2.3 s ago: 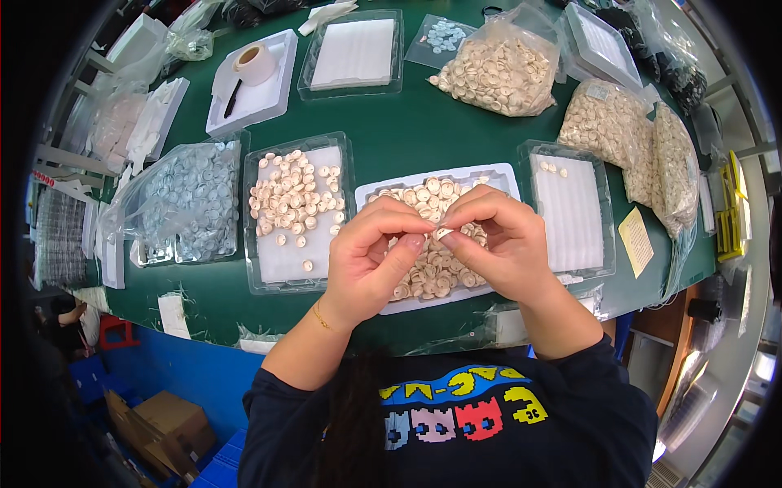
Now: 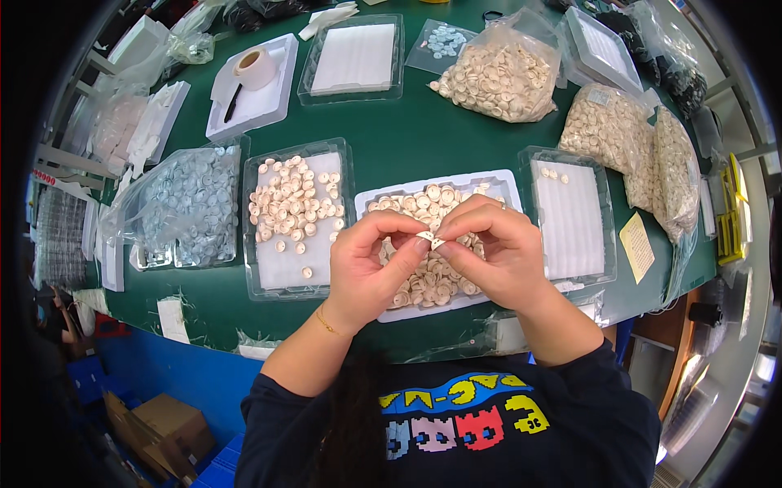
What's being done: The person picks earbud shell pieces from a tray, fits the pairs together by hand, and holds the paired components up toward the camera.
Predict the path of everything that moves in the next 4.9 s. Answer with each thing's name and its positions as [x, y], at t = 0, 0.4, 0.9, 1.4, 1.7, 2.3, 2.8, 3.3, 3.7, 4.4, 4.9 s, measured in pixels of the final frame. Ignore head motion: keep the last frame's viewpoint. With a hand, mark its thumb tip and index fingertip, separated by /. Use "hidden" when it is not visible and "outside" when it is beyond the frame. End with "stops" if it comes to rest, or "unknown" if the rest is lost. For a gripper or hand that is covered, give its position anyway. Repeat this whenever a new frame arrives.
cream earbud shell: [425, 235] [425, 232] [423, 232] [426, 241] [420, 244] [427, 254] [412, 245] [413, 241] [372, 212] hidden hidden
cream earbud shell: hidden [437, 241] [434, 240] [442, 244] [445, 246] [444, 248] [458, 240] [460, 235] hidden hidden hidden
left hand: [422, 246]/[420, 227] [423, 244]/[420, 226] [421, 244]/[419, 225] [426, 253]/[421, 234] [425, 258]/[413, 238] [423, 258]/[412, 247] [409, 242]/[424, 244] [412, 239]/[425, 240] [372, 216]/[391, 187] [397, 228]/[390, 222] [408, 220]/[414, 212]

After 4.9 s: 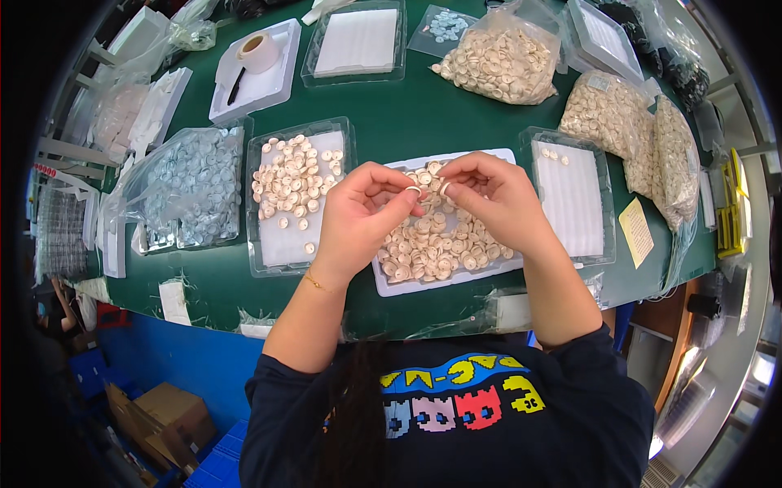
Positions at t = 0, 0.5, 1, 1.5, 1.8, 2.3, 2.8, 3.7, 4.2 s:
cream earbud shell: [413, 190] [417, 208] [419, 214] [423, 224] [421, 219] [410, 216] [412, 212] [414, 206] [435, 271]
cream earbud shell: [444, 188] [459, 197] [449, 209] [447, 221] [451, 218] [456, 217] [455, 211] [454, 223] hidden
left hand: [409, 195]/[415, 187] [411, 214]/[420, 191] [416, 223]/[413, 206] [422, 232]/[413, 215] [416, 221]/[415, 212] [407, 214]/[423, 217] [407, 209]/[425, 216] [410, 208]/[427, 215] [429, 256]/[445, 252]
right hand: [450, 191]/[445, 185] [461, 200]/[449, 185] [450, 218]/[448, 196] [449, 227]/[453, 207] [455, 217]/[451, 197] [460, 213]/[446, 198] [461, 207]/[441, 193] [458, 224]/[446, 210] [455, 219]/[448, 205]

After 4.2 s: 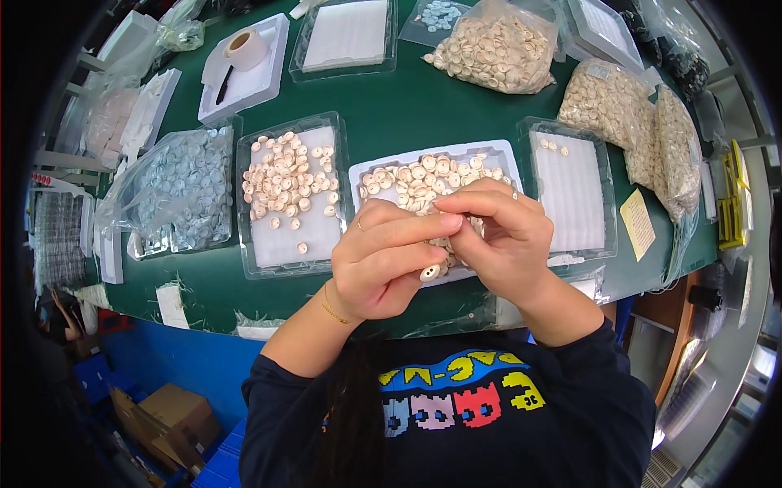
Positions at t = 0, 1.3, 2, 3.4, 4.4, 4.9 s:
cream earbud shell: [430, 272] [425, 294] [434, 297] hidden hidden hidden
cream earbud shell: hidden [461, 228] [473, 226] [579, 150] [571, 155] [571, 155]
cream earbud shell: hidden hidden hidden hidden [414, 181] [416, 214]
cream earbud shell: hidden hidden hidden hidden [432, 188] [436, 210]
left hand: [424, 256]/[439, 253] [428, 267]/[429, 270] [432, 267]/[434, 275] [282, 155]/[286, 153] [407, 195]/[409, 186] [416, 224]/[421, 204]
right hand: [450, 217]/[442, 203] [467, 221]/[456, 207] [471, 224]/[459, 206] [579, 153]/[581, 145] [441, 195]/[437, 193] [437, 214]/[431, 219]

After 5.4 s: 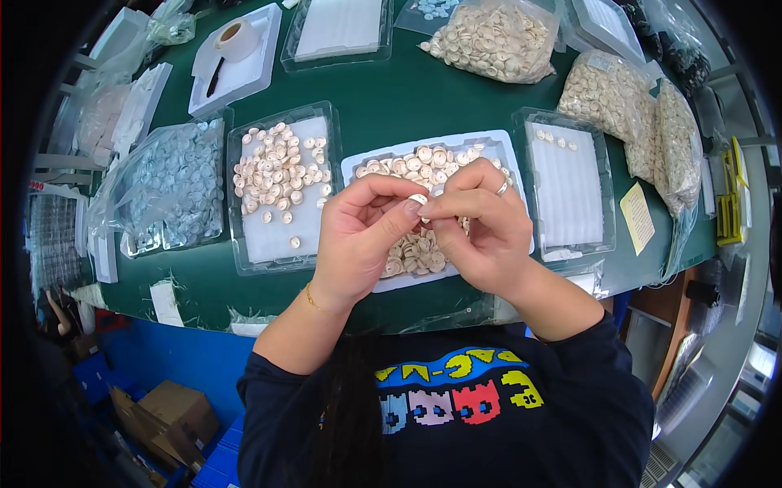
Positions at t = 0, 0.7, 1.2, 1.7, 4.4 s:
cream earbud shell: [418, 199] [415, 211] [409, 206] [403, 205] hidden
cream earbud shell: [426, 218] [437, 215] [450, 208] [457, 207] hidden
left hand: [412, 210]/[418, 192] [416, 226]/[414, 207] [404, 212]/[412, 200] [400, 204]/[422, 208] [414, 259]/[398, 182]
right hand: [441, 217]/[436, 208] [439, 224]/[448, 193] [452, 208]/[447, 183] [460, 201]/[445, 186] [448, 234]/[445, 200]

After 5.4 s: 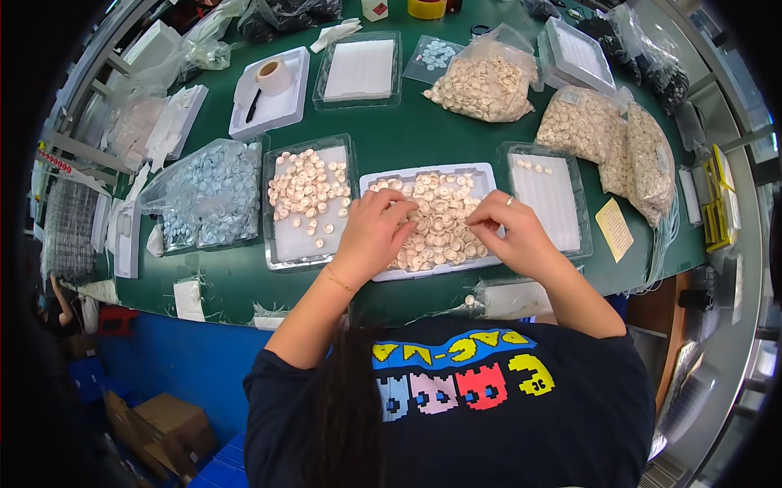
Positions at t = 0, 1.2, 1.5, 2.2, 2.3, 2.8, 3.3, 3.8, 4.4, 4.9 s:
cream earbud shell: hidden [406, 222] [405, 241] [416, 251] [418, 251] [419, 251] [406, 248] [431, 292] [397, 284] [404, 250]
cream earbud shell: hidden hidden [437, 234] [432, 248] [435, 247] [438, 246] [447, 239] [446, 255] [451, 240] [451, 233]
left hand: [413, 228]/[414, 209] [400, 226]/[407, 215] [398, 249]/[399, 230] [416, 262]/[407, 244] [416, 264]/[407, 246] [417, 261]/[402, 251] [401, 246]/[418, 245] [426, 275]/[426, 271] [403, 279]/[401, 268] [401, 250]/[419, 246]
right hand: [478, 233]/[472, 222] [475, 251]/[463, 244] [446, 235]/[430, 221] [443, 252]/[436, 234] [444, 254]/[442, 232] [442, 254]/[444, 232] [451, 236]/[442, 224] [444, 247]/[437, 222] [453, 238]/[444, 217] [458, 232]/[438, 219]

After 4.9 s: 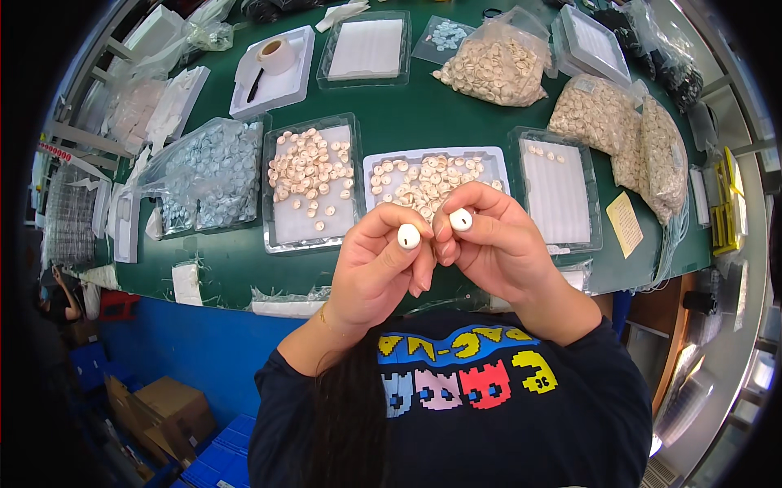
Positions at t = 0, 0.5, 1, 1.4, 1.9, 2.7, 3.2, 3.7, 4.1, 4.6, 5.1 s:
cream earbud shell: hidden hidden hidden hidden [425, 211] [418, 227] [421, 235] [420, 238] [414, 233] [406, 225] [407, 225]
cream earbud shell: hidden hidden hidden hidden [443, 195] [454, 228] [448, 235] [446, 244] hidden hidden hidden
left hand: [405, 236]/[425, 233] [405, 229]/[422, 205] [387, 195]/[386, 183] [397, 200]/[389, 199] [418, 208]/[417, 207] [412, 233]/[422, 217] [419, 247]/[419, 230] [418, 247]/[410, 233] [414, 245]/[404, 231] [408, 239]/[387, 224] [408, 232]/[390, 225]
right hand: [467, 218]/[446, 203] [438, 225]/[414, 219] [448, 209]/[444, 204] [450, 207]/[443, 200] [453, 199]/[445, 190] [458, 232]/[455, 216] [455, 241]/[450, 225] [452, 248]/[445, 232] [446, 248]/[417, 241] [449, 245]/[424, 224] unknown

